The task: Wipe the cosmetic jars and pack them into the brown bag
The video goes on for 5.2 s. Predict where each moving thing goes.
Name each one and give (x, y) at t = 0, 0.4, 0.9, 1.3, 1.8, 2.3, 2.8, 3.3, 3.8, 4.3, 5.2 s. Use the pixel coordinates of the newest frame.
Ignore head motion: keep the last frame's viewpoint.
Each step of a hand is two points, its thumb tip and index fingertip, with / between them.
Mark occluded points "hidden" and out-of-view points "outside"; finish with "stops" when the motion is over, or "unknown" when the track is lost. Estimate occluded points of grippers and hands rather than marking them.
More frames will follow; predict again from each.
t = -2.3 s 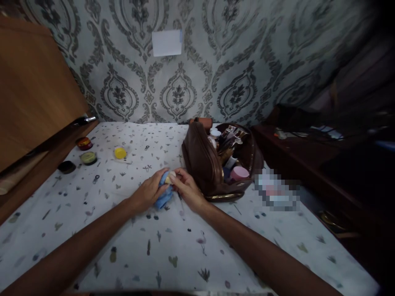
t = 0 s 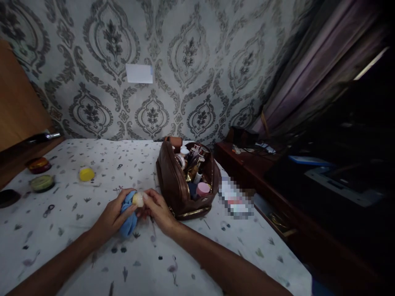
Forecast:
blue cloth: (128, 215) (130, 218) (129, 217) (128, 216) (129, 215) (130, 217) (140, 203) (140, 193) (138, 200) (136, 204) (135, 200)
small cream-colored jar: (138, 200) (141, 203) (138, 202) (137, 200) (137, 200) (139, 204) (149, 194) (150, 190) (148, 195) (144, 199) (141, 207)
left hand: (135, 203)/(136, 194) (136, 209)/(139, 196) (135, 205)/(137, 197) (134, 201)/(134, 203) (135, 203)/(135, 199) (134, 207)/(138, 197) (147, 183)/(140, 194) (149, 187)/(145, 185) (143, 191)/(143, 188) (144, 183)/(134, 197) (139, 201)/(141, 200)
right hand: (142, 195)/(140, 198) (144, 192)/(139, 204) (140, 196)/(140, 201) (137, 202)/(138, 196) (137, 202)/(138, 197) (144, 194)/(140, 204) (151, 192)/(145, 193) (151, 190)/(150, 191) (154, 185)/(145, 197) (144, 201)/(139, 196) (145, 196)/(138, 204)

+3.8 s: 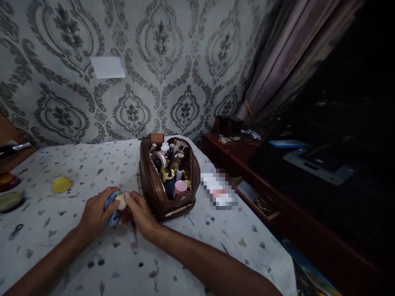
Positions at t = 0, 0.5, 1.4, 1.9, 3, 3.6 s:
blue cloth: (113, 207) (106, 213) (107, 209) (101, 205) (105, 212) (100, 201)
small cream-colored jar: (121, 201) (116, 206) (113, 216) (110, 210) (112, 212) (102, 210)
left hand: (116, 197)/(120, 193) (114, 189)/(105, 205) (110, 209)/(116, 207) (103, 206)/(111, 196) (116, 214)/(113, 197) (100, 199)/(110, 198)
right hand: (124, 191)/(121, 203) (111, 210)/(114, 202) (114, 203)/(112, 212) (110, 211)/(117, 202) (110, 208)/(112, 208) (100, 209)/(108, 201)

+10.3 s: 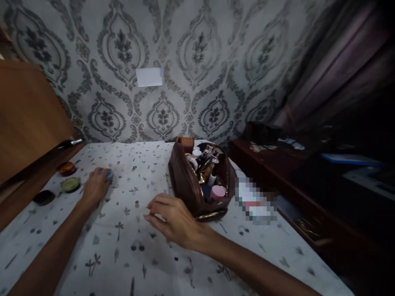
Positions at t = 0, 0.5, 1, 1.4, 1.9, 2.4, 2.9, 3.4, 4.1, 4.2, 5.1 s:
blue cloth: (109, 175) (145, 205) (153, 208) (150, 215) (148, 210) (144, 212) (146, 215) (144, 216) (164, 194) (175, 175) hidden
yellow-lidded jar: (133, 189) (156, 204) (159, 207) (158, 211) (157, 200) (153, 200) (154, 204) (155, 209) (186, 176) (201, 162) (211, 162)
left hand: (111, 175)/(111, 171) (158, 194)/(157, 195) (158, 205)/(162, 195) (157, 199)/(163, 199) (155, 202)/(158, 189) (147, 194)/(151, 196) (155, 205)/(155, 204) (150, 196)/(148, 209) (175, 164)/(162, 187) (187, 152)/(178, 167) (196, 172)/(191, 156)
right hand: (145, 217)/(149, 220) (152, 218)/(152, 190) (152, 216)/(153, 204) (153, 220)/(151, 206) (152, 210)/(153, 199) (151, 214)/(153, 199) (150, 218)/(153, 192) (149, 218)/(151, 199) (176, 187)/(184, 170) (191, 170)/(199, 156) (209, 168)/(209, 158)

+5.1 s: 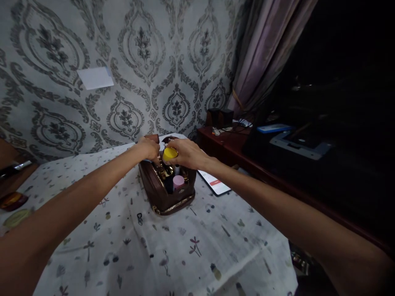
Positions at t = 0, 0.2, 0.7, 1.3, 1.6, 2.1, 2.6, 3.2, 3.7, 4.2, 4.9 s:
blue cloth: hidden hidden (144, 159) (144, 160) (144, 160) (144, 160) (145, 160) (145, 160) (145, 158) (140, 149) (140, 155)
yellow-lidded jar: (170, 155) (167, 156) (164, 164) (164, 164) (164, 163) (164, 163) (162, 162) (162, 162) (161, 162) (163, 163) hidden
left hand: (160, 168)/(155, 153) (156, 170)/(156, 155) (156, 171)/(153, 155) (156, 170)/(153, 156) (155, 172)/(154, 158) (155, 170)/(154, 158) (156, 166)/(154, 155) (158, 163)/(155, 153) (156, 161)/(154, 152) (152, 139)/(152, 139) (156, 152)/(154, 147)
right hand: (168, 161)/(168, 152) (165, 163)/(167, 155) (165, 164)/(166, 160) (169, 164)/(167, 160) (169, 164)/(168, 162) (166, 165)/(162, 159) (167, 163)/(163, 157) (167, 164)/(165, 160) (165, 165)/(164, 159) (167, 163)/(167, 160) (162, 163)/(159, 164)

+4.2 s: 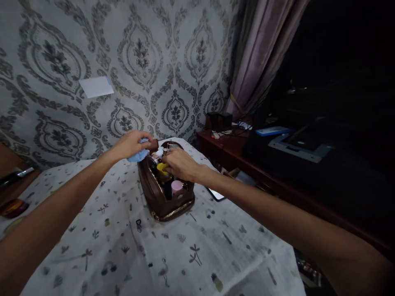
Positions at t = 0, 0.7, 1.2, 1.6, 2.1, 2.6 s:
left hand: (150, 144)/(151, 144) (155, 157)/(153, 152) unknown
right hand: (165, 168)/(166, 165) (160, 168)/(157, 169) (161, 169)/(158, 171) (161, 170)/(157, 169) (158, 173)/(155, 166) (162, 170)/(157, 167)

